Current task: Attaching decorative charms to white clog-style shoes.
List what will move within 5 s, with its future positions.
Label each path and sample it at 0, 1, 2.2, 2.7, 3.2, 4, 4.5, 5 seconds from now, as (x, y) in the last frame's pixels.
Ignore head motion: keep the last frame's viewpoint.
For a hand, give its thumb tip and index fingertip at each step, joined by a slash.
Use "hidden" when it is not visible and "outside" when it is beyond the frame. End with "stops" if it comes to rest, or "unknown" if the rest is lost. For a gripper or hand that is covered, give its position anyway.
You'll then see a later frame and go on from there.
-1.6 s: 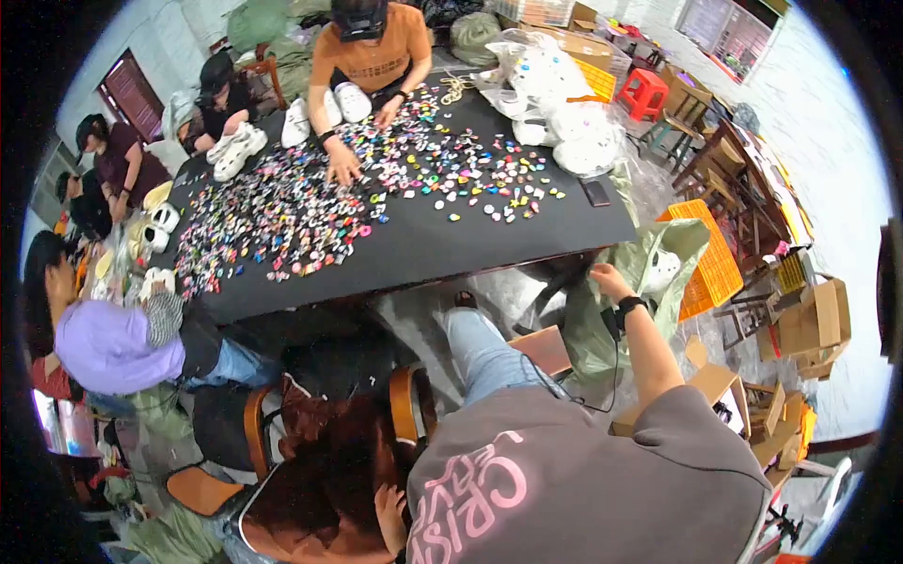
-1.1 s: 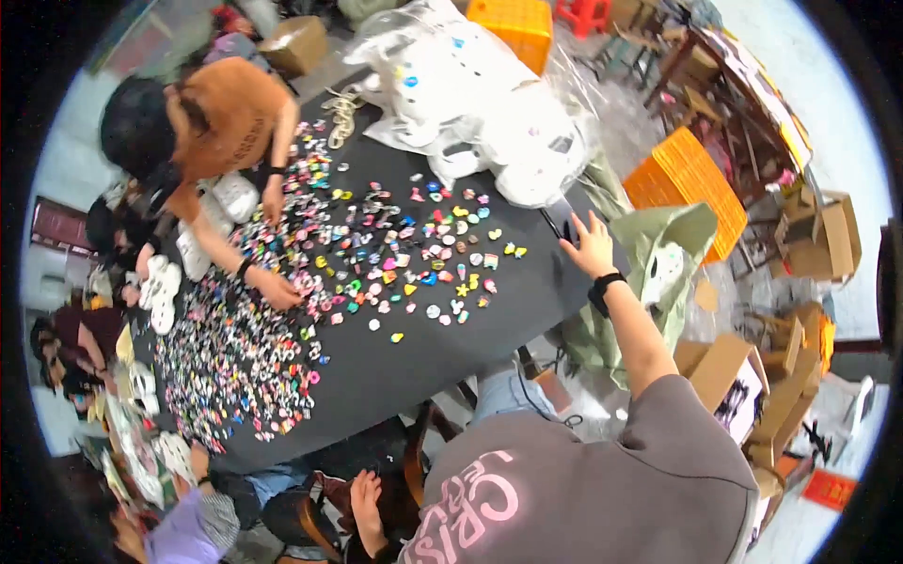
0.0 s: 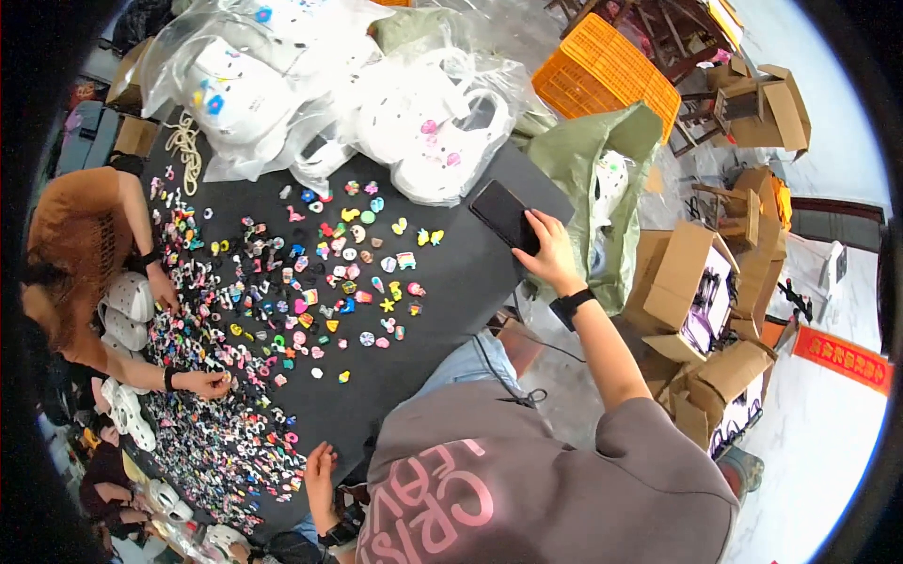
pair of white clogs with blue charms: (254, 68) (254, 68) (254, 68) (263, 56) (258, 82) (238, 208) (244, 331) (265, 393)
clear plastic shoe bag: (251, 70) (251, 70) (251, 70) (255, 63) (248, 81) (220, 182) (223, 315) (250, 385)
left hand: (324, 454)/(324, 445) (364, 469)/(362, 460) (340, 450)/(331, 436) (212, 348)/(208, 312) (241, 169)/(257, 166) (229, 325)/(226, 295) (279, 445)/(245, 410) (315, 487)/(285, 462)
right hand: (519, 251)/(530, 211) (518, 224)/(538, 184) outside (356, 8)/(370, 21) (331, 77)/(323, 71) (323, 242)/(326, 171) (373, 322)/(345, 278) (361, 390)/(338, 339)

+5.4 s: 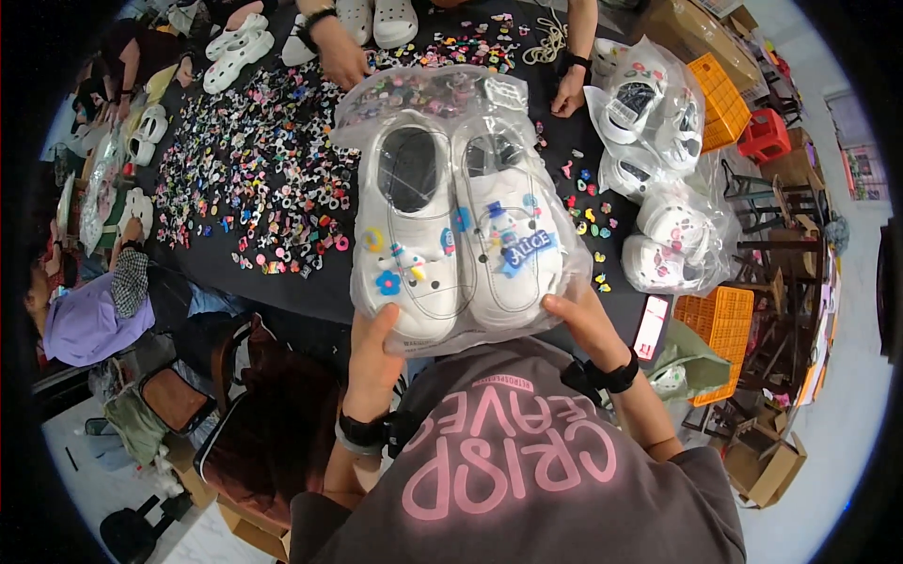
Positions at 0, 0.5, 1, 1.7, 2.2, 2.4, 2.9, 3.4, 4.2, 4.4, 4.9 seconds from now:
pair of white clogs with blue charms: (459, 233) (451, 234) (432, 249) (411, 267) (413, 270) (401, 274) (399, 278) (409, 278) (434, 257) (466, 256) (543, 257)
clear plastic shoe bag: (454, 211) (451, 207) (431, 235) (416, 253) (412, 260) (399, 263) (412, 274) (423, 266) (431, 245) (431, 242) (436, 235)
left hand: (388, 307)/(385, 273) (387, 319)/(372, 275) (393, 315)/(373, 281) (355, 295)/(338, 279) (370, 314)/(367, 313) (361, 313)/(366, 308) (337, 269)/(330, 254) (361, 272)/(342, 249) (338, 249)/(342, 258) (337, 235)/(339, 243) (331, 239)/(333, 246)
right hand: (545, 299)/(541, 246) (533, 315)/(531, 262) (499, 318)/(494, 291) (486, 269)/(480, 248) (425, 203)/(432, 203) (416, 212)/(418, 226) (483, 303)/(460, 298) (456, 303)/(432, 268) (468, 276)/(463, 261) (503, 270)/(506, 254) (586, 278)/(589, 264)

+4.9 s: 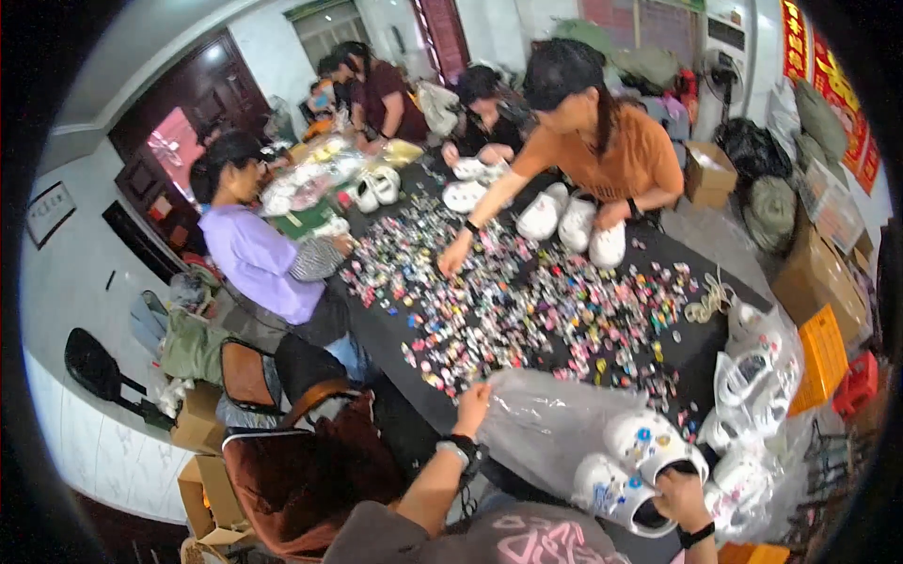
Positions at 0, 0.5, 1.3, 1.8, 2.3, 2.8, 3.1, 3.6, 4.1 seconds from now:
pair of white clogs with blue charms: (638, 472) (657, 436) (550, 432) (551, 434) (553, 428) (549, 428) (554, 428) (561, 424) (567, 431)
clear plastic shoe bag: (562, 427) (520, 415) stops
left hand: (489, 386)/(485, 392) (454, 389)/(453, 390) (503, 439)/(500, 419) (535, 484)/(543, 462) (574, 471)/(565, 440) (568, 453)/(560, 447) (560, 457)/(555, 449) (553, 481)/(559, 473) (557, 498)/(569, 483)
right hand: (657, 500)/(664, 489) (670, 477)/(682, 459) (555, 453)/(566, 444) (572, 476)/(580, 450) (577, 479)/(579, 462) (581, 477)/(580, 458) (618, 460)/(625, 443) (612, 464)/(606, 431) (603, 468)/(601, 440)

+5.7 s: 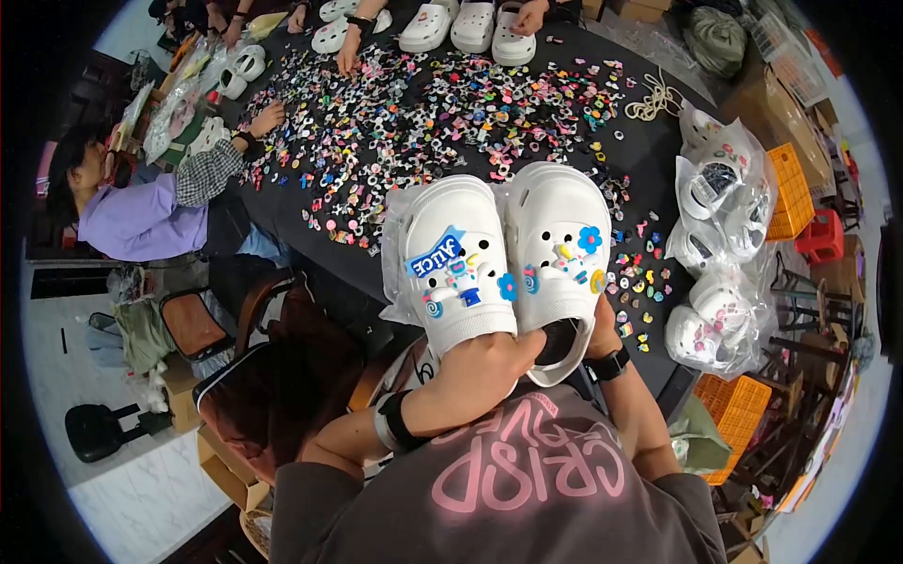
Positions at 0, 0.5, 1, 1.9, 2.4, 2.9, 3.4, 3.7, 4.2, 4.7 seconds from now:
pair of white clogs with blue charms: (508, 271) (483, 253) (453, 225) (348, 179) (293, 173) (292, 200) (294, 199) (311, 186) (284, 187) (171, 132)
clear plastic shoe bag: (399, 254) (399, 254) (399, 254) (399, 254) (399, 254) (399, 254) (399, 254) (399, 254) (399, 254) (472, 256)
left hand: (524, 355)/(523, 346) (493, 329)/(494, 317) (454, 290)/(452, 277) (347, 206)/(341, 199) (292, 165)/(288, 167) (287, 183)/(283, 187) (291, 181)/(289, 184) (290, 180)/(279, 174) (341, 175)/(328, 160) (396, 249)/(389, 245)
right hand: (594, 289)/(558, 272) (559, 299)/(548, 259) (586, 279)/(553, 261) (536, 316)/(535, 289) (577, 317)/(578, 292) (580, 326)/(583, 301) (575, 323)/(576, 299) (575, 319)/(573, 299) (576, 332)/(577, 314) (550, 333)/(553, 313)

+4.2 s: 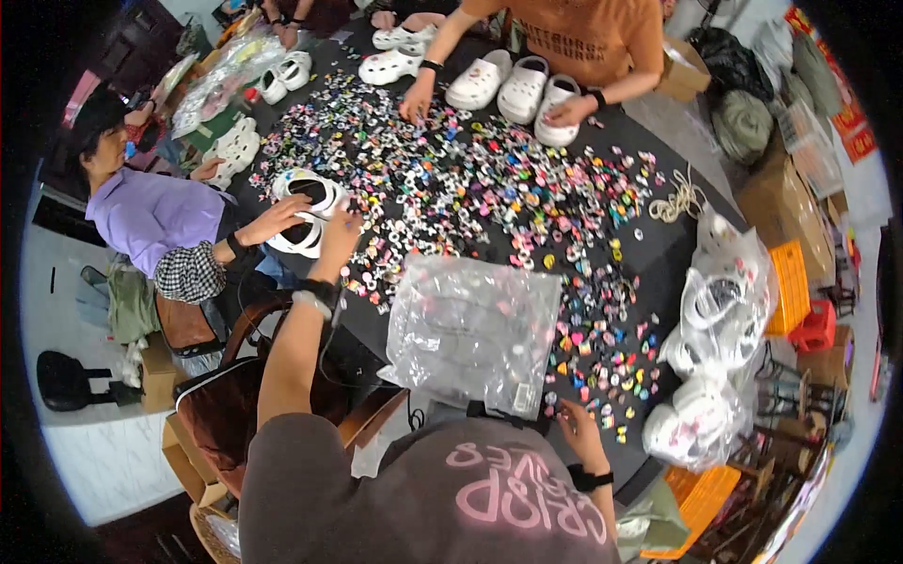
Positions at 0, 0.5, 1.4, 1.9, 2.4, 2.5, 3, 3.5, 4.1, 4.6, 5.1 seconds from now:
pair of white clogs with blue charms: (305, 211) (206, 121) (206, 121) (206, 121) (206, 121) (206, 121) (206, 121) (206, 121) (206, 121) hidden hidden
clear plastic shoe bag: (473, 333) (469, 329) (456, 301) (356, 187) (279, 75) (283, 63) (385, 163) (275, 127) (265, 133) (290, 142) (290, 142)
left hand: (368, 223)/(357, 203) (407, 310)/(399, 302) (379, 320)/(385, 314) (294, 235)/(309, 219) (250, 140)/(247, 129) (235, 130)/(232, 124) (318, 201)/(326, 199) (251, 192)/(256, 176) (248, 158)/(258, 144) (315, 167)/(322, 170) (362, 263)/(369, 262)
right hand: (562, 420)/(566, 403) (538, 416)/(543, 397) (581, 375)/(580, 362) (587, 379)/(588, 365) (605, 389)/(605, 378) (604, 389)/(602, 377) (587, 403)/(587, 394) (582, 383)/(584, 381) (584, 387)/(585, 383) (581, 402)/(589, 390) (572, 397)/(572, 387)

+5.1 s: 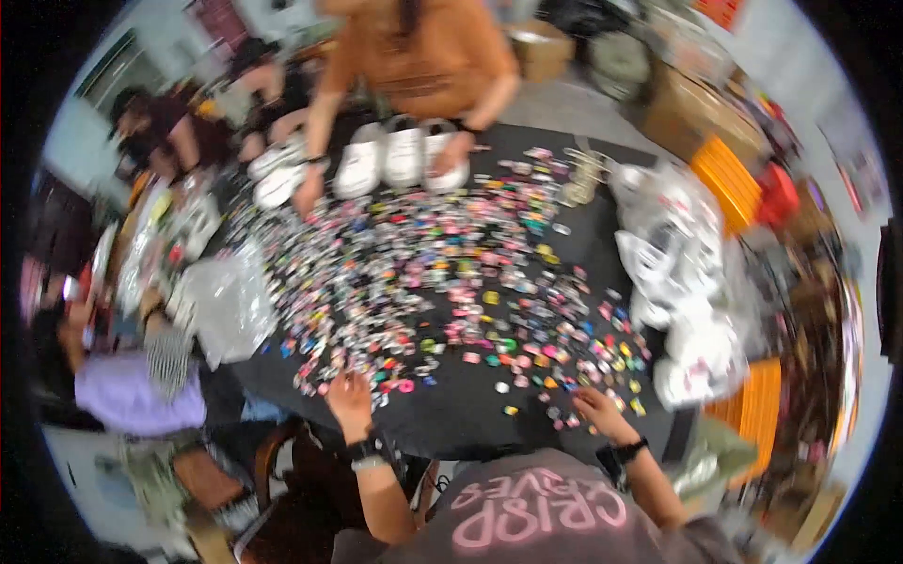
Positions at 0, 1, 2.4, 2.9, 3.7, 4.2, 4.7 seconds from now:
pair of white clogs with pink charms: (698, 360) (698, 360) (709, 361) (642, 406) (487, 396) (499, 394) (499, 396)
clear plastic shoe bag: (703, 360) (703, 360) (715, 366) (643, 407) (508, 389) (518, 386) (521, 379)
left hand: (337, 376)/(342, 372) (487, 447)/(484, 427) (527, 456)/(525, 439) (556, 402)/(544, 376) (440, 397)/(425, 388) (436, 397)/(433, 395) (429, 397)/(432, 397)
right hand: (575, 404)/(572, 394) (670, 310)/(680, 288) (740, 356)/(732, 356) (701, 391)/(684, 380) (579, 401)/(566, 385) (554, 409)/(545, 379) (511, 407)/(506, 399)

